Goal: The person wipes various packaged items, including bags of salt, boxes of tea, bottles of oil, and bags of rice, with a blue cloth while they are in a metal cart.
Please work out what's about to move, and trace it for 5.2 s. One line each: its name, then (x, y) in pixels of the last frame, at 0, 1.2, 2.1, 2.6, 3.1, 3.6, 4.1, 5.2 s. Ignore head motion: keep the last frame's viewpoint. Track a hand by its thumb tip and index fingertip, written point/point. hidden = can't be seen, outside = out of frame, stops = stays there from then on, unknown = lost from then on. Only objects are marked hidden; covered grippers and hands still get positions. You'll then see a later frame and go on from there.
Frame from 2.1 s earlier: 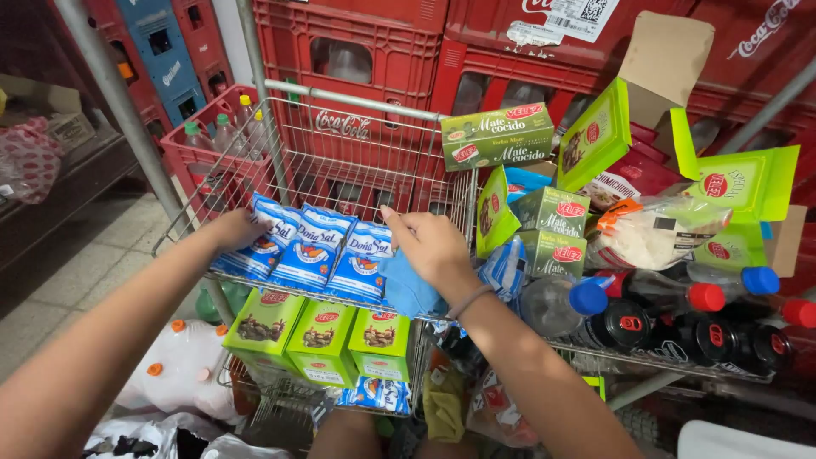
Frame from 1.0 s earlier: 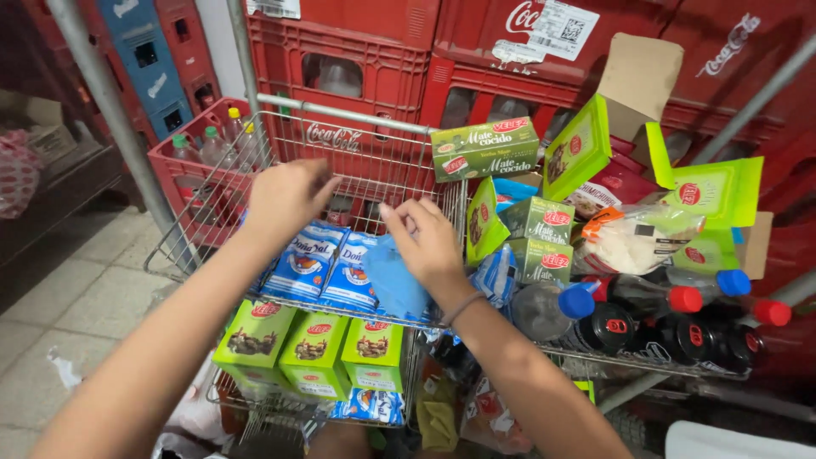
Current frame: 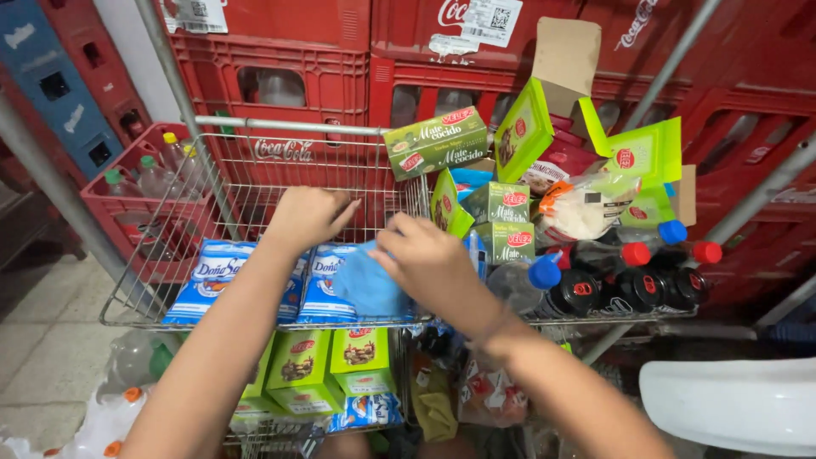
blue cloth: (370, 283) (358, 297) (358, 297) (358, 297) (358, 297) (358, 297) (358, 297) (348, 303)
blue Doña Sal salt bag: (474, 255) (439, 239) (315, 221) (336, 208) (329, 226) (321, 256) (305, 232) (286, 254)
left hand: (353, 207)/(341, 208) (355, 218)/(348, 215) (347, 228)/(336, 221) (336, 218)/(338, 211) (347, 228)/(339, 238) (317, 229)/(325, 254) (333, 245)/(320, 249) (251, 228)/(289, 244)
right hand: (374, 251)/(387, 254) (460, 203)/(460, 199) (321, 155)/(318, 149) (357, 154)/(350, 153) (336, 175)/(335, 175) (288, 223)/(302, 247) (291, 218)/(312, 196) (353, 315)/(355, 280)

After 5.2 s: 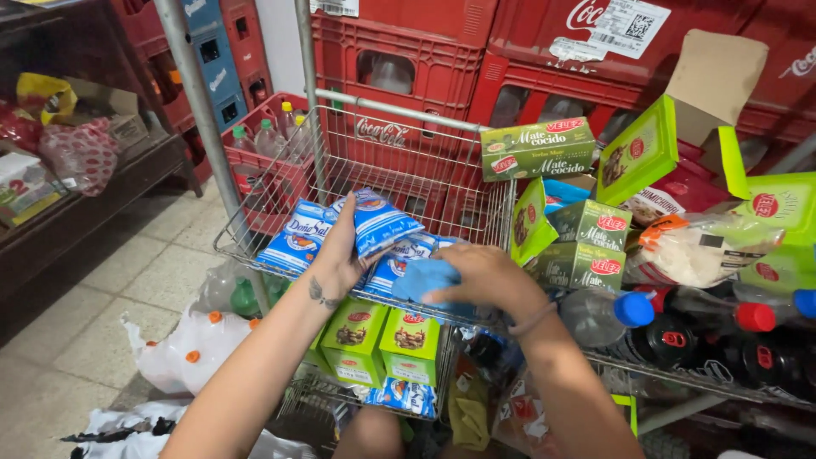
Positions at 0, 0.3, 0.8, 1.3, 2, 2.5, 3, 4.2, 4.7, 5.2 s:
blue cloth: (427, 283) (451, 251) (382, 252) (387, 183) (422, 213) (363, 245) (415, 165) (370, 207) (399, 285) (424, 170)
blue Doña Sal salt bag: (376, 226) (376, 219) (394, 208) (400, 244) (391, 224) (398, 219) (401, 234) (386, 239) (394, 211) (399, 219)
left hand: (352, 195)/(379, 218) (343, 189)/(378, 215) (373, 186)/(397, 210) (382, 208)/(402, 219) (359, 189)/(388, 209) (369, 199)/(396, 205) (378, 195)/(407, 222) (369, 196)/(397, 216) (364, 180)/(391, 195) (374, 185)/(399, 205)
right hand: (427, 297)/(433, 265) (456, 247)/(459, 224) (403, 278)/(371, 260) (387, 197)/(385, 165) (422, 218)/(428, 181) (375, 257)/(366, 211) (406, 161)/(419, 159) (386, 221)/(371, 194) (421, 299)/(390, 281) (434, 163)/(431, 143)

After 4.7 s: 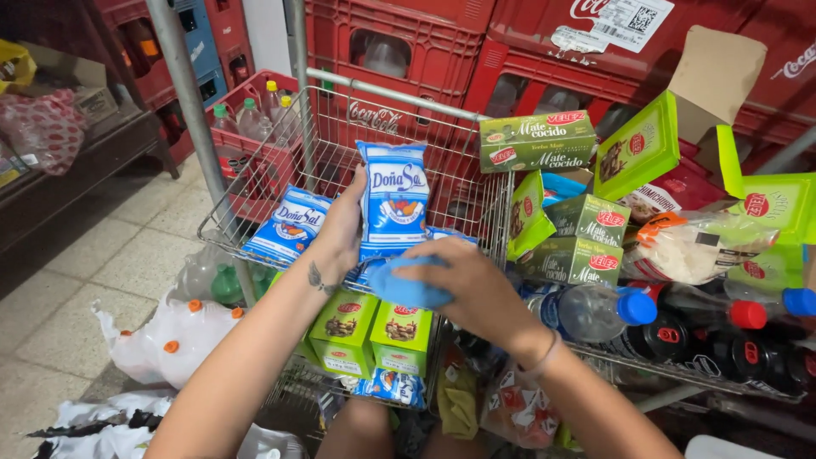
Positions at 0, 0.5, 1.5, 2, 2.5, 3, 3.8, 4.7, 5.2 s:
blue cloth: (408, 283) (433, 160) (416, 260) (370, 223) (419, 166) (424, 253) (443, 274) (430, 257) (472, 219)
blue Doña Sal salt bag: (394, 201) (400, 210) (383, 204) (398, 197) (392, 207) (372, 197) (398, 196) (404, 221) (392, 214)
left hand: (364, 168)/(391, 185) (375, 174)/(400, 195) (349, 175)/(380, 186) (372, 182)/(392, 195) (368, 173)/(394, 194) (335, 172)/(368, 181) (367, 160)/(401, 170) (412, 195)/(420, 215) (371, 176)/(386, 195)
right hand: (424, 294)/(394, 277) (440, 153)/(436, 131) (429, 279)/(410, 255) (395, 237)/(365, 210) (421, 159)/(421, 137) (406, 237)/(425, 230) (414, 222)/(424, 240) (421, 258)/(411, 253) (474, 216)/(519, 180)

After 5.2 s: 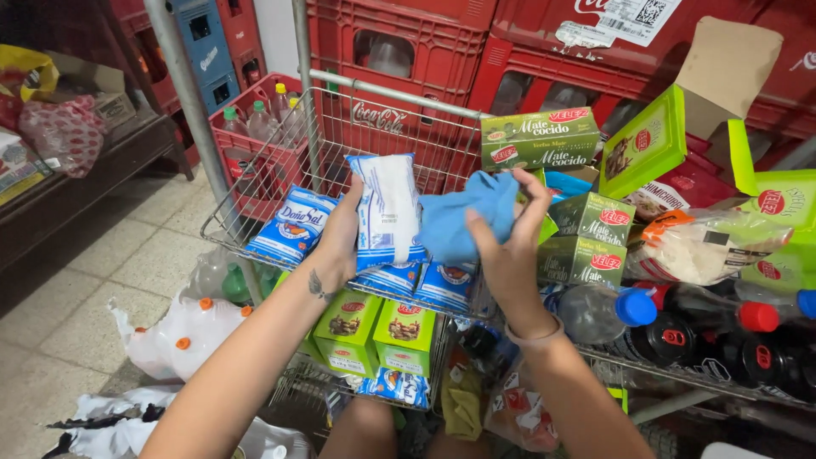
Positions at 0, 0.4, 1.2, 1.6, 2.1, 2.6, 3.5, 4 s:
blue cloth: (465, 217) (393, 259) (445, 168) (393, 262) (370, 190) (439, 155) (390, 270) (444, 182)
blue Doña Sal salt bag: (388, 212) (398, 204) (398, 222) (397, 205) (385, 241) (394, 217) (385, 203) (390, 214)
left hand: (366, 174)/(383, 193) (370, 175)/(387, 195) (379, 177)/(406, 207) (364, 176)/(389, 194) (363, 177)/(394, 194) (365, 176)/(394, 196) (351, 175)/(379, 197) (365, 183)/(392, 206)
right hand: (467, 213)/(513, 176) (426, 274)/(372, 242) (443, 161)/(453, 150) (413, 255)/(410, 215) (394, 192)/(365, 146) (429, 150)/(441, 141) (388, 280)/(385, 247) (439, 162)/(464, 131)

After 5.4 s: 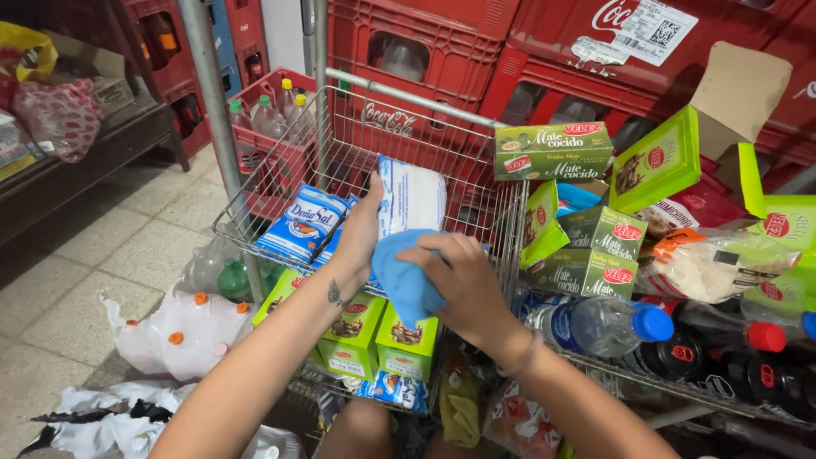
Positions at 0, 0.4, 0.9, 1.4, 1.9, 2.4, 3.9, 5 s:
blue cloth: (407, 274) (394, 188) (428, 194) (438, 268) (424, 268) (443, 249) (414, 297) (412, 305)
blue Doña Sal salt bag: (411, 209) (402, 239) (395, 213) (398, 207) (388, 209) (424, 191) (455, 172) (486, 206)
left hand: (378, 178)/(403, 200) (389, 191)/(404, 214) (382, 167)/(415, 198) (366, 170)/(405, 202) (361, 171)/(387, 193) (392, 181)/(408, 197) (454, 145)/(445, 152) (501, 177)/(483, 180)
right hand: (411, 286)/(399, 253) (410, 186)/(398, 152) (431, 174)/(440, 178) (441, 270)/(450, 245) (394, 263)/(423, 206) (430, 206)/(440, 225) (399, 281)/(412, 269) (409, 290)/(441, 293)

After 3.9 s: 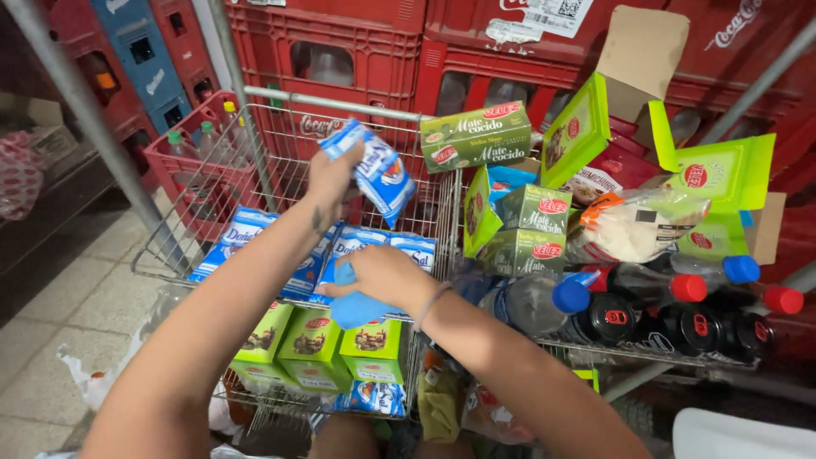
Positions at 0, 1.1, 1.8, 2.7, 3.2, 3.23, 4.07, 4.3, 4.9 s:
blue cloth: (356, 301) (354, 310) (357, 306) (362, 273) (373, 252) (374, 253) (394, 250) stops
blue Doña Sal salt bag: (374, 170) (421, 198) stops
left hand: (364, 143)/(360, 151) (428, 167)/(414, 173) (436, 184)/(413, 181) (353, 213)/(343, 210) (349, 213)/(341, 208) (349, 213)/(341, 208) (358, 219)/(345, 216) (359, 221)/(357, 215) (363, 219)/(356, 215)
right hand: (316, 288)/(339, 273) (332, 295)/(369, 292) (328, 289)/(348, 277) (339, 228)/(356, 230) (347, 253)/(369, 211) (348, 246)/(366, 211) (617, 286)/(614, 263) (609, 293)/(602, 272) (594, 253)/(613, 267)

